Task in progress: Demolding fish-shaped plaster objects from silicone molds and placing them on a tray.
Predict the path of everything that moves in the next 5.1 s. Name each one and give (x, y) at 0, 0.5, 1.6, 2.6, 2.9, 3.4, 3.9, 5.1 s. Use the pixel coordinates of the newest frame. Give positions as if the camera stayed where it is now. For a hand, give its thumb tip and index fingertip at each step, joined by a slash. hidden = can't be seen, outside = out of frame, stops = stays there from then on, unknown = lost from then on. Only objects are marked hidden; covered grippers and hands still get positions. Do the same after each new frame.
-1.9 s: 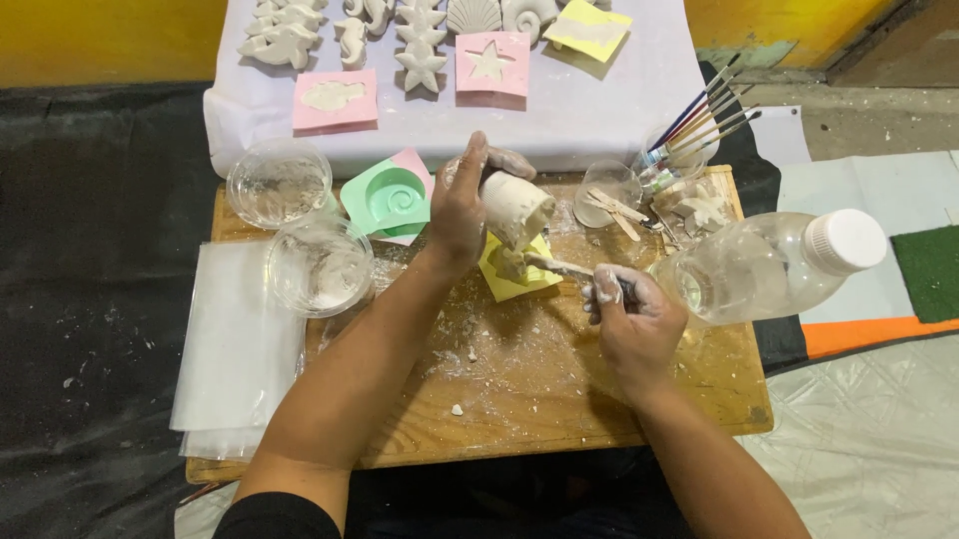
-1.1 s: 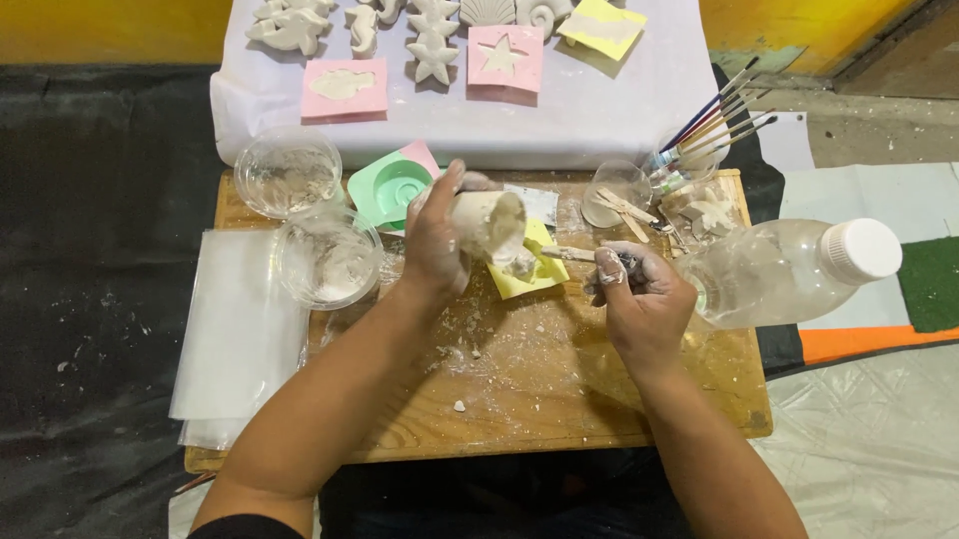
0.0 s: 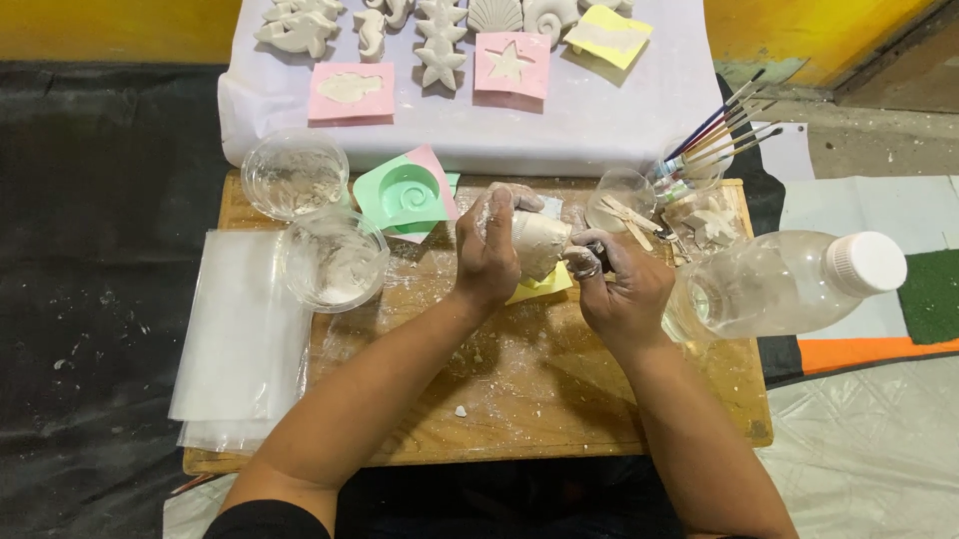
small plaster-coated mixing cup: (536, 243) (527, 241) (500, 214) (479, 240) (479, 257) (473, 272) (469, 268) (441, 241)
plaster-covered stirring tool: (575, 250) (573, 251) (569, 259) (576, 280) (574, 292) (572, 294) (493, 241) (447, 208)
left hand: (504, 199)/(544, 216) (497, 201)/(538, 222) (450, 168)/(491, 183) (432, 193)/(467, 212) (431, 205)/(463, 213) (423, 225)/(453, 246) (410, 235)/(451, 247) (400, 253)/(441, 257)
right hand: (577, 249)/(578, 248) (590, 246)/(594, 247) (599, 278)/(593, 267) (597, 316)/(597, 310) (610, 337)/(605, 329) (613, 324)/(617, 309) (494, 339)/(516, 171) (446, 256)/(431, 116)

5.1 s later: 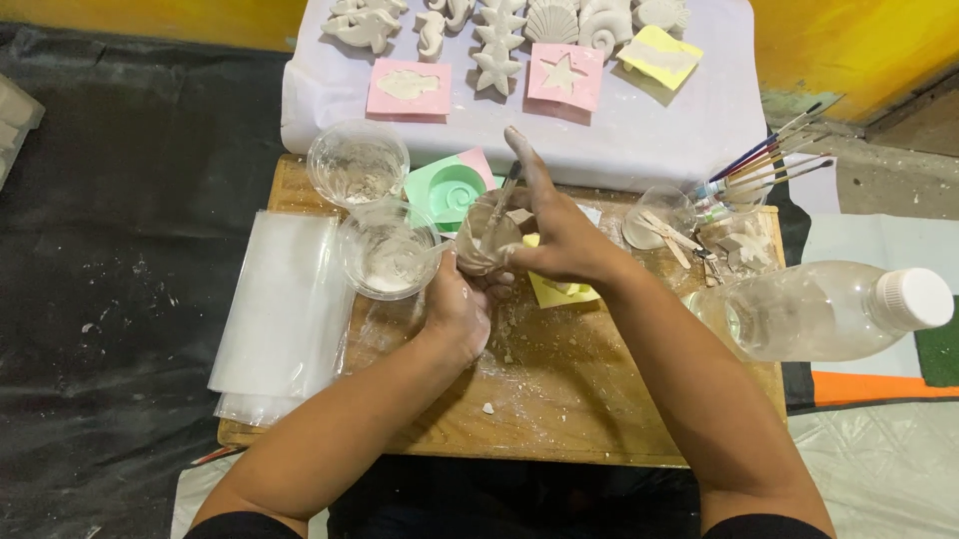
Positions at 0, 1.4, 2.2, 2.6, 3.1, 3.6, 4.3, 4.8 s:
small plaster-coated mixing cup: (489, 240) (497, 265) (499, 254) (500, 256) (483, 252) stops
plaster-covered stirring tool: (499, 208) (515, 307) (523, 301) (525, 278) (484, 271) stops
left hand: (448, 248)/(488, 255) (514, 332)/(495, 311) (496, 256)/(479, 225) (491, 255)/(469, 247) (549, 350)/(538, 302) (525, 297)/(512, 248) (560, 305)/(541, 328) (556, 297)/(541, 304)
right hand: (504, 254)/(508, 118) (557, 249)/(533, 203) (547, 265)/(538, 251) (531, 240)/(525, 248) (549, 234)/(543, 229) (613, 269)/(613, 262) (595, 261)/(587, 270) (594, 276)/(592, 288)

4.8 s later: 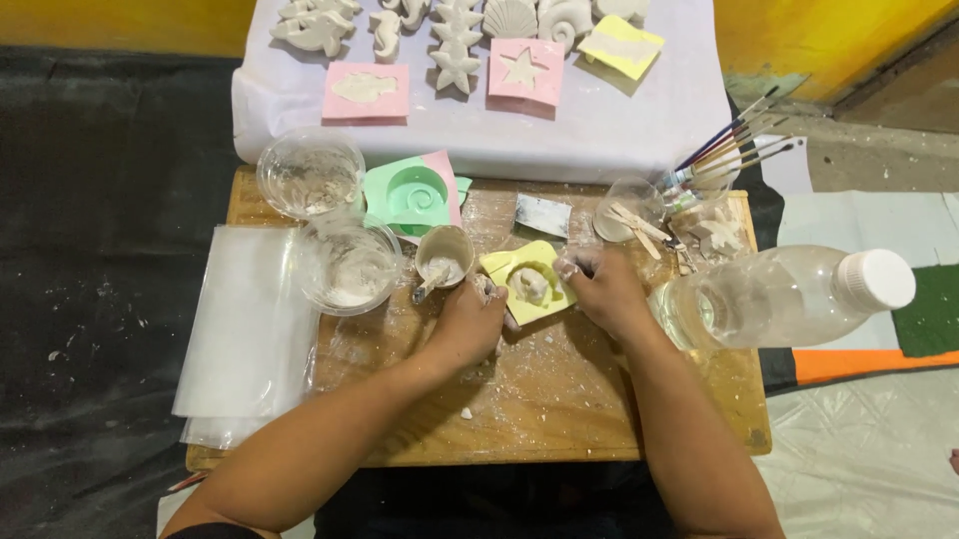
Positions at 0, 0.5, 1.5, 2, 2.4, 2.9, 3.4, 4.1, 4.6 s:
left hand: (523, 297)/(511, 304) (512, 299)/(512, 330) (505, 291)/(510, 320) (497, 288)/(504, 322) (497, 289)/(498, 305) (496, 284)/(505, 319) (498, 286)/(498, 299) (493, 288)/(494, 308) (494, 297)/(500, 312)
right hand: (564, 272)/(563, 284) (557, 268)/(557, 269) (570, 277)/(560, 273) (565, 268)/(557, 261) (566, 274)/(558, 265) (572, 267)/(561, 257) (579, 261)/(569, 247) (576, 264)/(567, 252) (574, 272)/(565, 263)

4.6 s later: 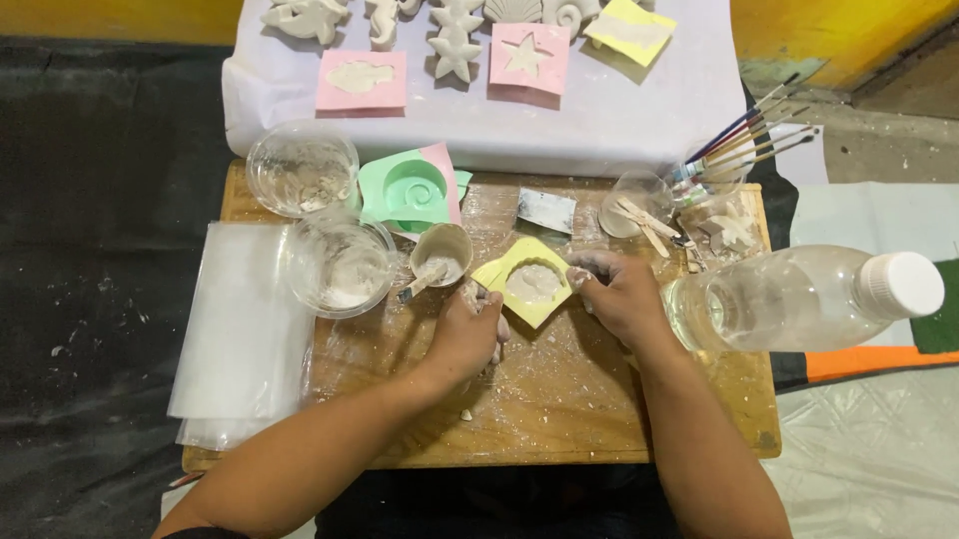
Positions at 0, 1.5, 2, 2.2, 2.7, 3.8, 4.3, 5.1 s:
left hand: (493, 299)/(499, 314) (501, 284)/(512, 326) (499, 284)/(507, 311) (503, 281)/(509, 308) (510, 276)/(522, 320) (510, 309)/(505, 328) (520, 312)/(511, 314) (513, 306)/(512, 312)
right hand: (576, 273)/(568, 262) (576, 271)/(568, 280) (577, 273)/(569, 283) (577, 272)/(570, 284) (573, 274)/(570, 283) (577, 269)/(566, 270) (581, 272)/(575, 284) (574, 270)/(574, 290)

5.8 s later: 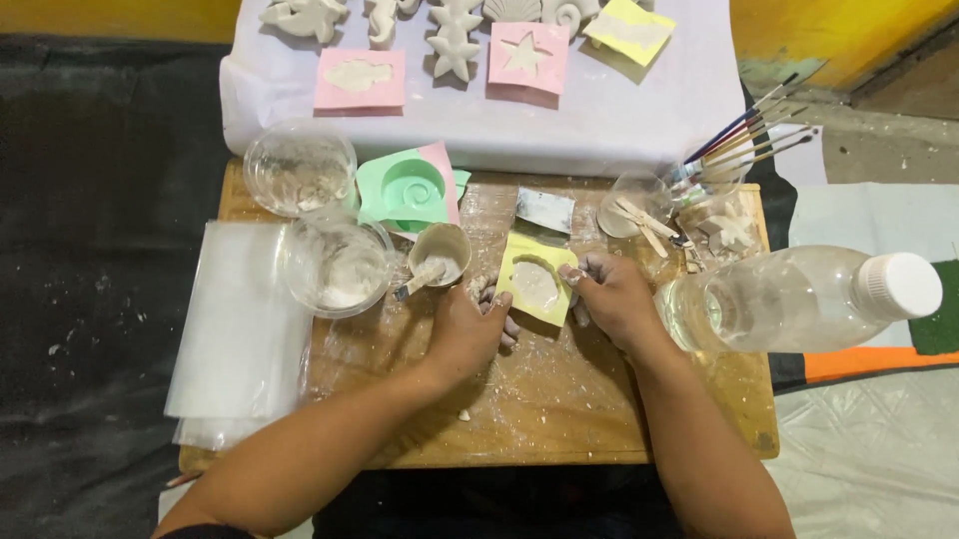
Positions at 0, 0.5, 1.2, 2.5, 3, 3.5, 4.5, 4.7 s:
left hand: (505, 302)/(502, 299) (497, 300)/(497, 296) (506, 295)/(496, 278) (510, 296)/(507, 305) (518, 313)/(502, 331) (520, 328)/(506, 348) (503, 302)/(498, 293) (503, 295)/(497, 281)
right hand: (567, 267)/(570, 294) (572, 274)/(568, 294) (575, 266)/(563, 269) (578, 276)/(572, 289) (575, 270)/(574, 284) (570, 264)/(569, 260) (578, 266)/(570, 270) (584, 270)/(574, 274)

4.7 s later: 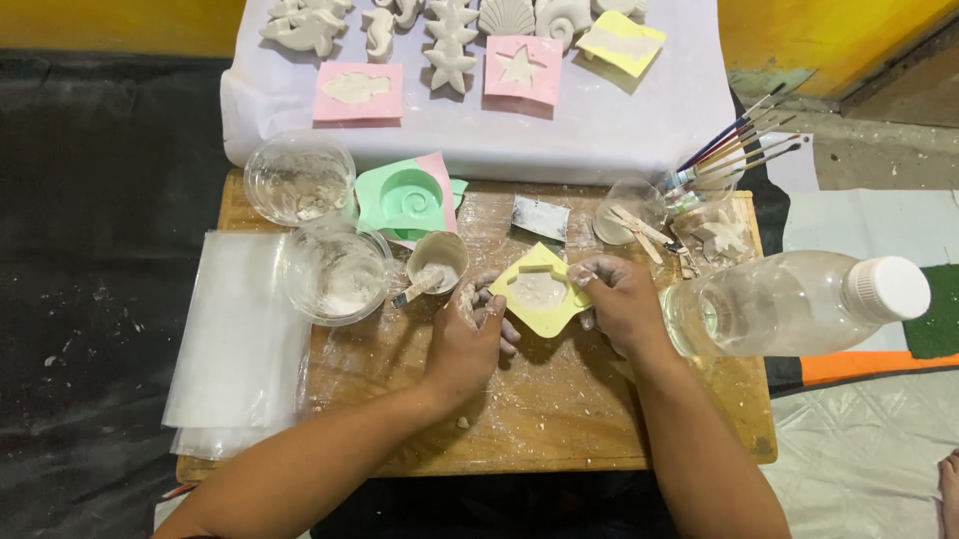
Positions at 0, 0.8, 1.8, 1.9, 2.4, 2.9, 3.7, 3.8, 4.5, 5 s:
left hand: (502, 300)/(497, 287) (505, 305)/(496, 294) (507, 303)/(500, 300) (509, 302)/(506, 310) (512, 308)/(512, 325) (510, 303)/(502, 294) (503, 301)/(501, 304) (503, 307)/(501, 308) (521, 323)/(515, 338) (510, 311)/(506, 321)
right hand: (582, 275)/(573, 279) (582, 269)/(573, 276) (578, 273)/(568, 282) (582, 271)/(573, 279) (578, 290)/(577, 306) (576, 273)/(570, 281) (569, 278)/(562, 292) (561, 271)/(554, 273) (575, 264)/(569, 271) (574, 281)/(574, 309)

